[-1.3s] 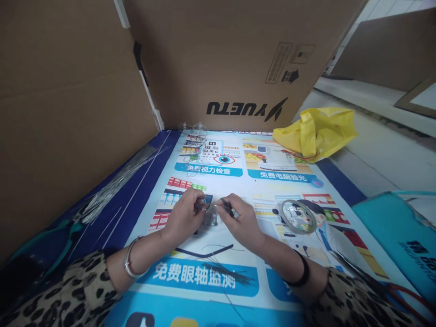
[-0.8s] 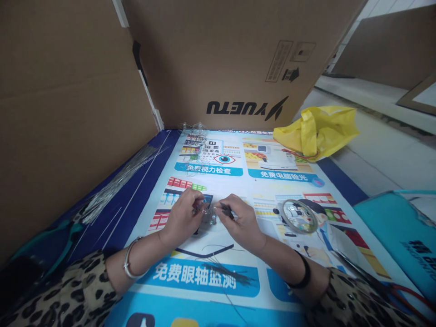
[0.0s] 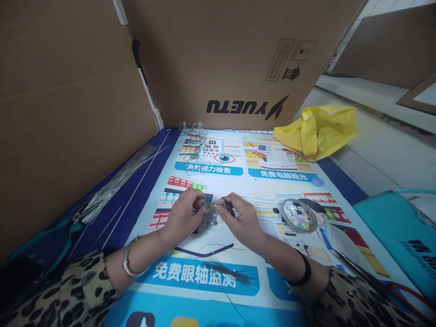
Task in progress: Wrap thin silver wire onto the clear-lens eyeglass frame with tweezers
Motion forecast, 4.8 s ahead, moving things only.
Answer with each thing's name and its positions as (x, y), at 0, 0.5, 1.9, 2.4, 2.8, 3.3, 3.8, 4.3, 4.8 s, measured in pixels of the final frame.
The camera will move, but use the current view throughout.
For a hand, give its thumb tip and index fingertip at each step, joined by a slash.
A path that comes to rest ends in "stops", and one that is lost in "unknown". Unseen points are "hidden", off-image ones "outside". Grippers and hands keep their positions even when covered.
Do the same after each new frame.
yellow-handled needle-nose pliers: (232, 210) (235, 203) (233, 206) (235, 200) stops
left hand: (202, 204)/(204, 201) (206, 209)/(208, 201) (206, 210)/(208, 201) (210, 209)/(208, 205) (211, 210)/(208, 208) (211, 211)/(208, 209) (211, 210)/(209, 208) (214, 212)/(209, 209) (211, 210)/(213, 210)

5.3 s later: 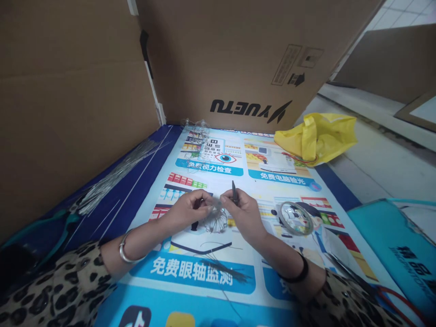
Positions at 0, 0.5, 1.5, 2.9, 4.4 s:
small silver wire frame: (216, 217) (218, 220) (219, 217) (217, 213) (212, 202)
yellow-handled needle-nose pliers: (236, 198) (233, 203) (237, 195) (233, 212) (233, 212)
left hand: (214, 209)/(211, 206) (209, 210)/(211, 211) (209, 210)/(216, 207) (209, 208)/(216, 202) (206, 202)/(210, 193)
right hand: (224, 198)/(224, 201) (220, 203)/(220, 204) (224, 196)/(222, 191) (244, 213)/(240, 217) (230, 215)/(234, 219)

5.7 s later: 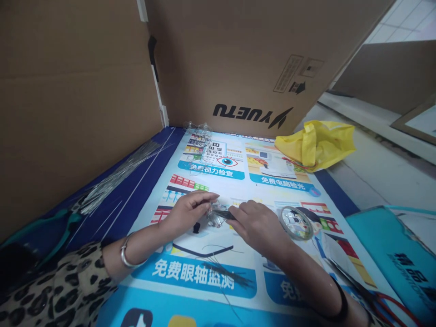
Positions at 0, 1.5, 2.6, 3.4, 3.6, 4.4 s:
small silver wire frame: (215, 214) (222, 221) (225, 210) (222, 207) stops
yellow-handled needle-nose pliers: (232, 216) (234, 224) (230, 219) (233, 247) stops
left hand: (209, 204)/(218, 197) (214, 213)/(222, 209) (208, 216)/(213, 219) (212, 215)/(211, 219) (213, 216)/(212, 220) (210, 218)/(213, 223)
right hand: (230, 222)/(233, 217) (243, 228)/(242, 229) (241, 221)/(237, 224) (227, 230)/(223, 248) stops

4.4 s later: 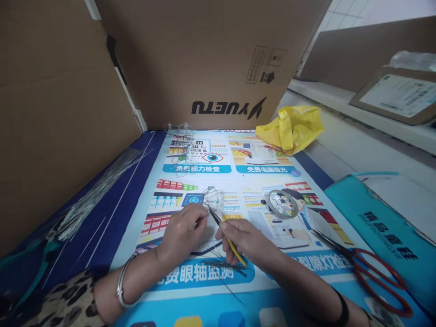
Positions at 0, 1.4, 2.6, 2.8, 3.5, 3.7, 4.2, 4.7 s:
small silver wire frame: (213, 201) (213, 202) (212, 203) (210, 203) (207, 204) (208, 204) (206, 205) (204, 206)
yellow-handled needle-nose pliers: (226, 235) (228, 236) (230, 226) (252, 212) (244, 211) (246, 210) (240, 195) (228, 198)
left hand: (202, 216)/(205, 220) (207, 213)/(205, 217) (206, 212)/(202, 214) (199, 208)/(193, 209) (192, 200)/(194, 200) (192, 200)/(195, 200) (197, 199)/(198, 200) (201, 195)/(197, 200)
right hand: (218, 223)/(218, 240) (220, 224)/(221, 242) (228, 224)/(235, 238) (249, 213)/(257, 222) (246, 214)/(252, 217) (247, 211)/(253, 215) (239, 197)/(246, 199) (232, 200)/(232, 199)

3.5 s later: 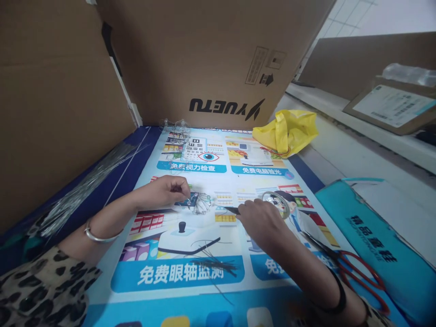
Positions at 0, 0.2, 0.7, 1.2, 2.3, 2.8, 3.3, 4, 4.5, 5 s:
yellow-handled needle-nose pliers: (238, 212) (240, 211) (234, 195) (221, 198) (220, 201) (223, 202) (228, 197) (223, 200) stops
left hand: (186, 199)/(188, 199) (186, 199)/(189, 199) (191, 198)/(193, 199) (195, 194)/(192, 199) (196, 198)/(194, 199) (196, 204)/(193, 197) (197, 205)/(194, 197) (197, 200)/(194, 198) stops
right hand: (239, 215)/(245, 218) (240, 212)/(246, 216) (233, 198)/(240, 200) (226, 200)/(226, 199) (218, 205)/(221, 201) (221, 205)/(225, 204) (231, 201)/(230, 191) (232, 203)/(226, 194) stops

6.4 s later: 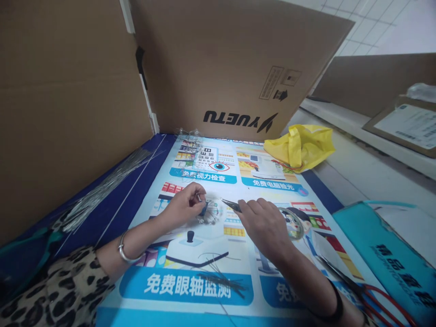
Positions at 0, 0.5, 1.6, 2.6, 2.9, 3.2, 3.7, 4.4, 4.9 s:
small silver wire frame: (211, 212) (212, 212) (217, 220) (214, 221) (214, 221) (212, 214) (208, 213) (209, 215) (210, 218)
yellow-handled needle-nose pliers: (238, 208) (240, 207) (257, 216) (257, 216) (257, 216) (246, 216) (245, 215) (242, 214) (252, 213)
left hand: (203, 204)/(204, 198) (203, 204)/(204, 199) (214, 211)/(211, 204) (210, 209)/(209, 206) (209, 210)/(208, 207) (205, 204)/(204, 201) (202, 200)/(201, 198) (203, 204)/(203, 202) (204, 206)/(204, 204)
right hand: (240, 210)/(240, 206) (241, 210)/(241, 205) (218, 220)/(218, 202) (216, 224)/(211, 212) (216, 225)/(211, 213) (241, 212)/(238, 205) (248, 220)/(242, 213) (241, 217)/(243, 216) (247, 217)/(251, 217)

